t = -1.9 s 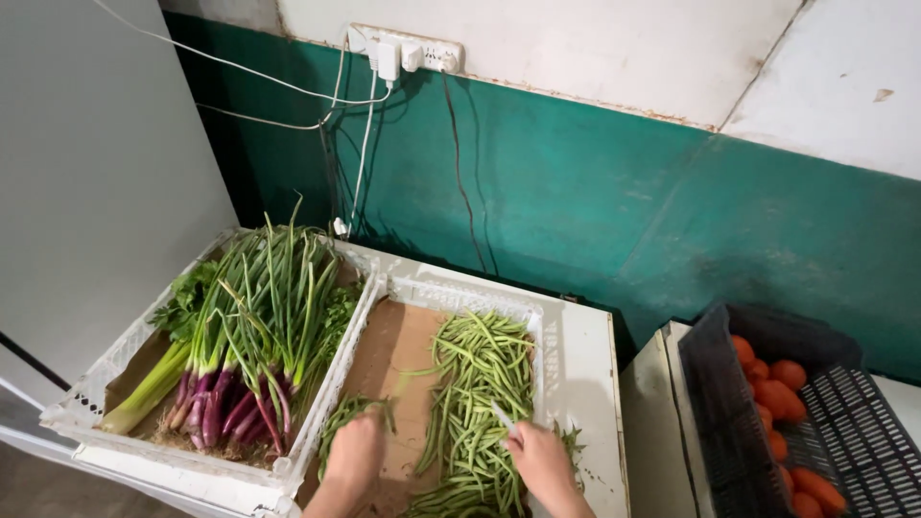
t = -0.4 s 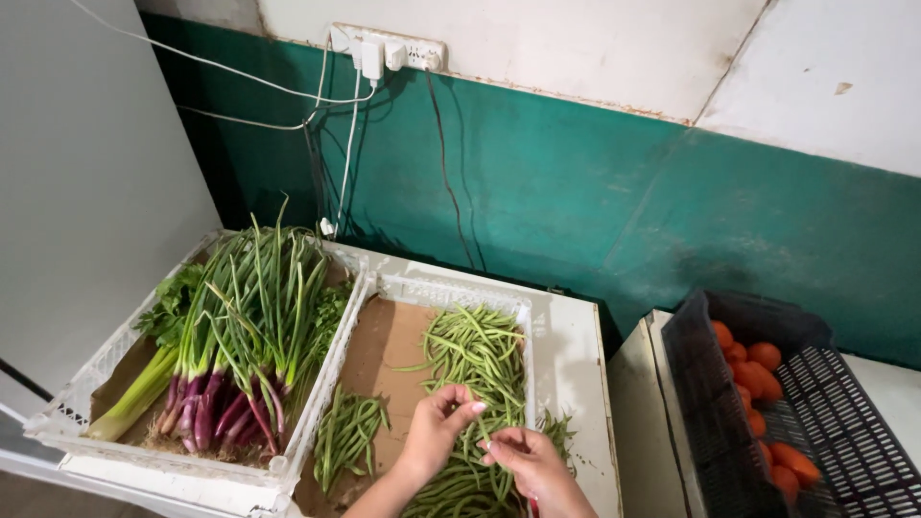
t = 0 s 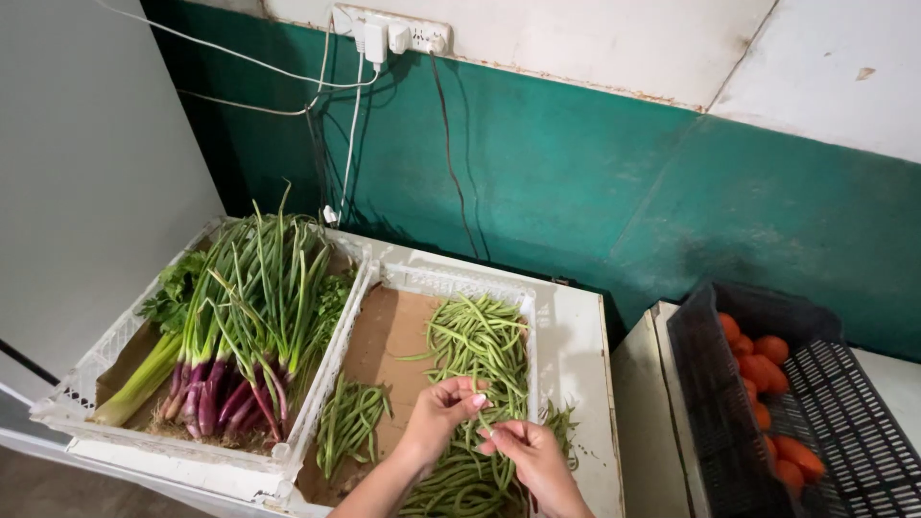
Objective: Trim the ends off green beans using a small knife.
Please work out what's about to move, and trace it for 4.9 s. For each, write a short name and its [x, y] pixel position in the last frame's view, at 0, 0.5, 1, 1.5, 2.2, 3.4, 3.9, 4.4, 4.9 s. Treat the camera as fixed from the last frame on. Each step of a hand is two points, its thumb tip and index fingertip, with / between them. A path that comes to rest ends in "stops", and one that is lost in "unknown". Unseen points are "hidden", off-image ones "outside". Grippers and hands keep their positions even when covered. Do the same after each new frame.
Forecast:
small red-handled knife: [524, 482] [509, 467] [503, 411] [502, 451] [509, 385] [563, 417] [575, 426] [567, 420] [531, 443]
left hand: [480, 397]/[485, 387] [476, 397]/[474, 401] [453, 383]/[453, 383] [453, 378]/[454, 378] [469, 406]/[461, 400] [335, 421]/[338, 410] [406, 447]/[395, 440] [446, 504]/[434, 490] [491, 426]/[494, 435]
right hand: [497, 433]/[487, 436] [491, 428]/[485, 431] [495, 424]/[492, 427] [502, 415]/[501, 449] [500, 391]/[505, 402] [552, 417]/[560, 424] [568, 416]/[574, 431] [560, 423]/[565, 430] [507, 396]/[496, 385]

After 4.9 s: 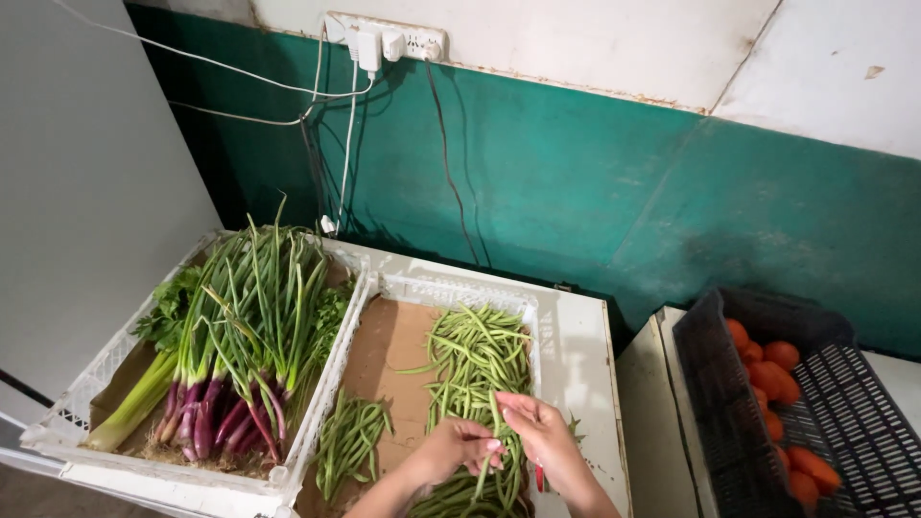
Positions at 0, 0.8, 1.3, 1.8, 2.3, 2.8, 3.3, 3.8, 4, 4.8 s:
small red-handled knife: [537, 460] [548, 455] [524, 404] [515, 417] [507, 421] [575, 424] [568, 411] [502, 409] [503, 409] [516, 415]
green bean: [491, 439] [505, 417] [460, 388] [468, 403] [462, 395] [460, 395] [459, 399] [457, 410] [456, 411] [451, 399]
left hand: [495, 443]/[498, 452] [498, 447]/[509, 454] [472, 407]/[488, 408] [486, 418]/[502, 414] [484, 415]/[499, 411] [457, 401]/[472, 406] [462, 403]/[474, 408] [468, 413]/[487, 408] [471, 413]/[487, 414] [451, 402]/[467, 412]
right hand: [511, 412]/[500, 400] [525, 388]/[520, 383] [491, 430]/[512, 424] [503, 424]/[503, 404] [508, 419]/[485, 413] [574, 414]/[572, 443] [559, 413]/[557, 426] [495, 421]/[506, 423] [499, 420]/[487, 416] [507, 426]/[503, 440]

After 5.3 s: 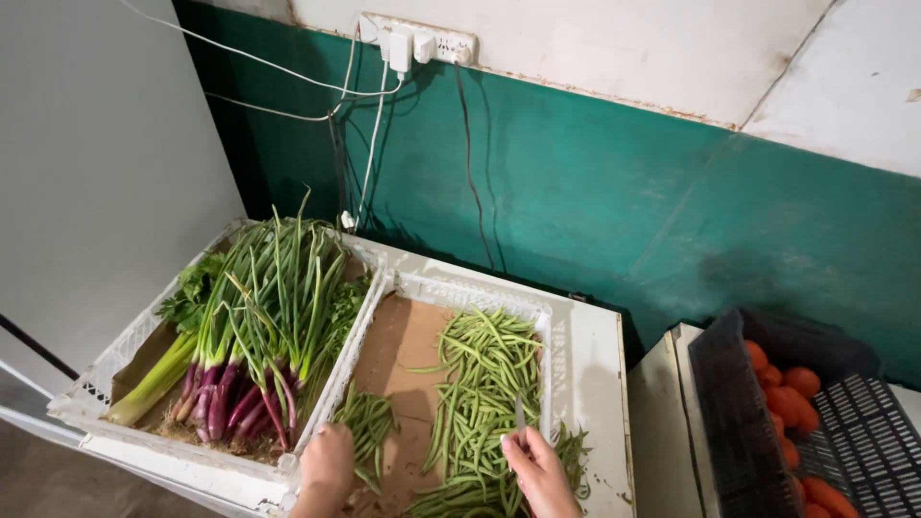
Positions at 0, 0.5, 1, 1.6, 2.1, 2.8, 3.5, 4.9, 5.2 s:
small red-handled knife: [521, 429] [516, 427] [523, 430] [527, 439] [534, 446] [512, 445] [509, 455] [569, 441] [571, 437]
left hand: [337, 439]/[336, 440] [368, 472]/[371, 461] [348, 431]/[346, 423] [356, 473]/[363, 433] [439, 462]/[415, 426] [434, 462]/[421, 440] [483, 499]/[480, 489] [449, 400]/[469, 405] [449, 400]/[465, 391]
right hand: [507, 440]/[509, 452] [501, 442]/[503, 451] [508, 446]/[512, 455] [515, 444]/[520, 457] [522, 451]/[525, 460] [497, 458]/[507, 467] [486, 467]/[505, 462] [545, 428]/[534, 416] [552, 422]/[536, 420]

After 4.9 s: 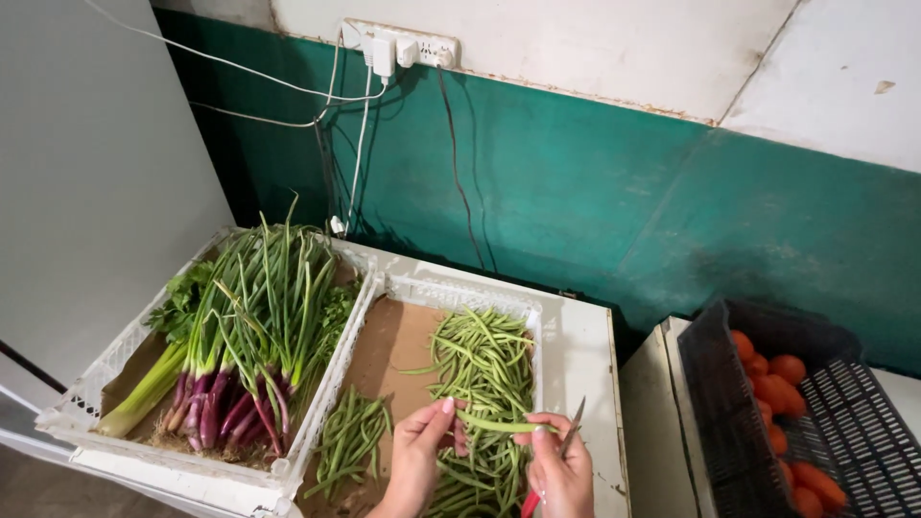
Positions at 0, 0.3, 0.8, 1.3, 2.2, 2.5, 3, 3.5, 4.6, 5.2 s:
small red-handled knife: [566, 443] [568, 439] [534, 466] [500, 485] [487, 444] [487, 453] [502, 473] [518, 424] [506, 425] [515, 479]
green bean: [499, 426] [497, 420] [480, 422] [433, 412] hidden hidden hidden hidden hidden hidden
left hand: [446, 404]/[467, 409] [446, 405]/[462, 396] [449, 411]/[461, 415] [429, 405]/[438, 413] [343, 447]/[345, 434] [439, 500]/[434, 487] outside [461, 486]/[455, 456] [476, 452]/[479, 435] [466, 451]/[477, 433]
right hand: [542, 431]/[531, 419] [548, 425]/[533, 423] [530, 430]/[519, 441] [492, 451]/[483, 460] [481, 449]/[494, 453] [479, 457]/[497, 461] [493, 475]/[507, 481] [508, 427]/[523, 438] [499, 434]/[504, 437] [512, 436]/[514, 469]

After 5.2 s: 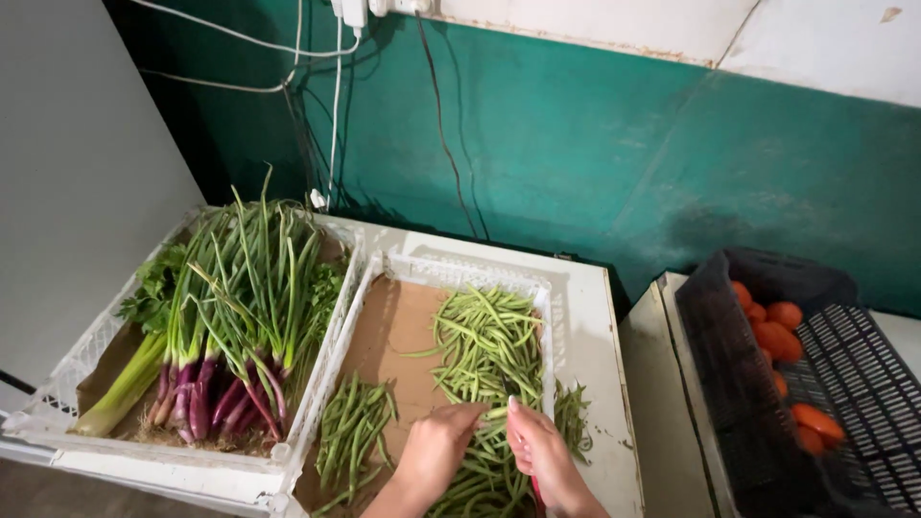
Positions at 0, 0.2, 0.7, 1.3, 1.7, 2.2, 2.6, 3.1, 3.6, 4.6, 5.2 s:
small red-handled knife: [524, 448] [529, 454] [579, 397] [588, 395] [552, 400] [544, 402] [540, 401] [545, 418] [523, 415] [593, 411] [525, 441]
green bean: [494, 413] [498, 415] [475, 397] [474, 409] [425, 410] hidden hidden hidden hidden hidden hidden
green bean: hidden hidden hidden hidden hidden hidden hidden [498, 428] [499, 429] [463, 415] [463, 411]
left hand: [472, 425]/[482, 406] [463, 428]/[480, 401] [478, 416]/[484, 402] [464, 406]/[473, 396] [414, 401]/[416, 391] [348, 418]/[352, 397] [465, 473]/[470, 466] [483, 445]/[485, 432] [476, 448]/[487, 430] [455, 410]/[464, 396] [452, 408]/[458, 398]
right hand: [517, 405]/[522, 437] [521, 410]/[529, 444] [565, 395]/[574, 405] [576, 400]/[585, 403] [533, 410]/[538, 393] [541, 418]/[534, 400] [542, 412]/[536, 407] [537, 416]/[537, 429] [517, 427]/[518, 438] [578, 435]/[598, 416] [513, 450]/[528, 445]

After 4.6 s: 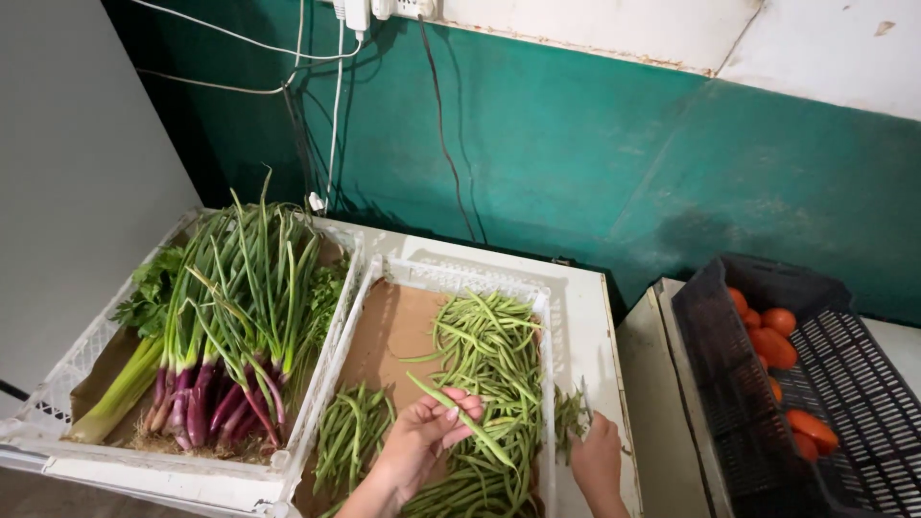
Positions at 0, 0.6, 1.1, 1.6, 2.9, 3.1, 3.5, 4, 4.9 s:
small red-handled knife: [589, 413] [524, 443] [523, 440] [573, 416] [591, 406] [576, 407] [532, 449] [538, 432] [578, 417]
green bean: [462, 417] [462, 414] [461, 415] [387, 375] hidden hidden hidden hidden hidden
green bean: hidden hidden hidden hidden hidden [507, 454] [499, 424] [509, 428] [365, 388]
left hand: [454, 412]/[463, 399] [451, 411]/[458, 401] [454, 414]/[462, 402] [388, 401]/[382, 388] [510, 491]/[496, 484] [509, 448]/[508, 457] [475, 406]/[491, 410] [489, 421]/[501, 422] [350, 407]/[350, 408]
right hand: [574, 437]/[594, 418] [512, 453]/[527, 447] [521, 451]/[519, 444] [571, 416]/[564, 438] [576, 416]/[582, 405] [561, 418]/[561, 410] [510, 456]/[515, 441] [531, 434]/[528, 450] [564, 416]/[571, 434]

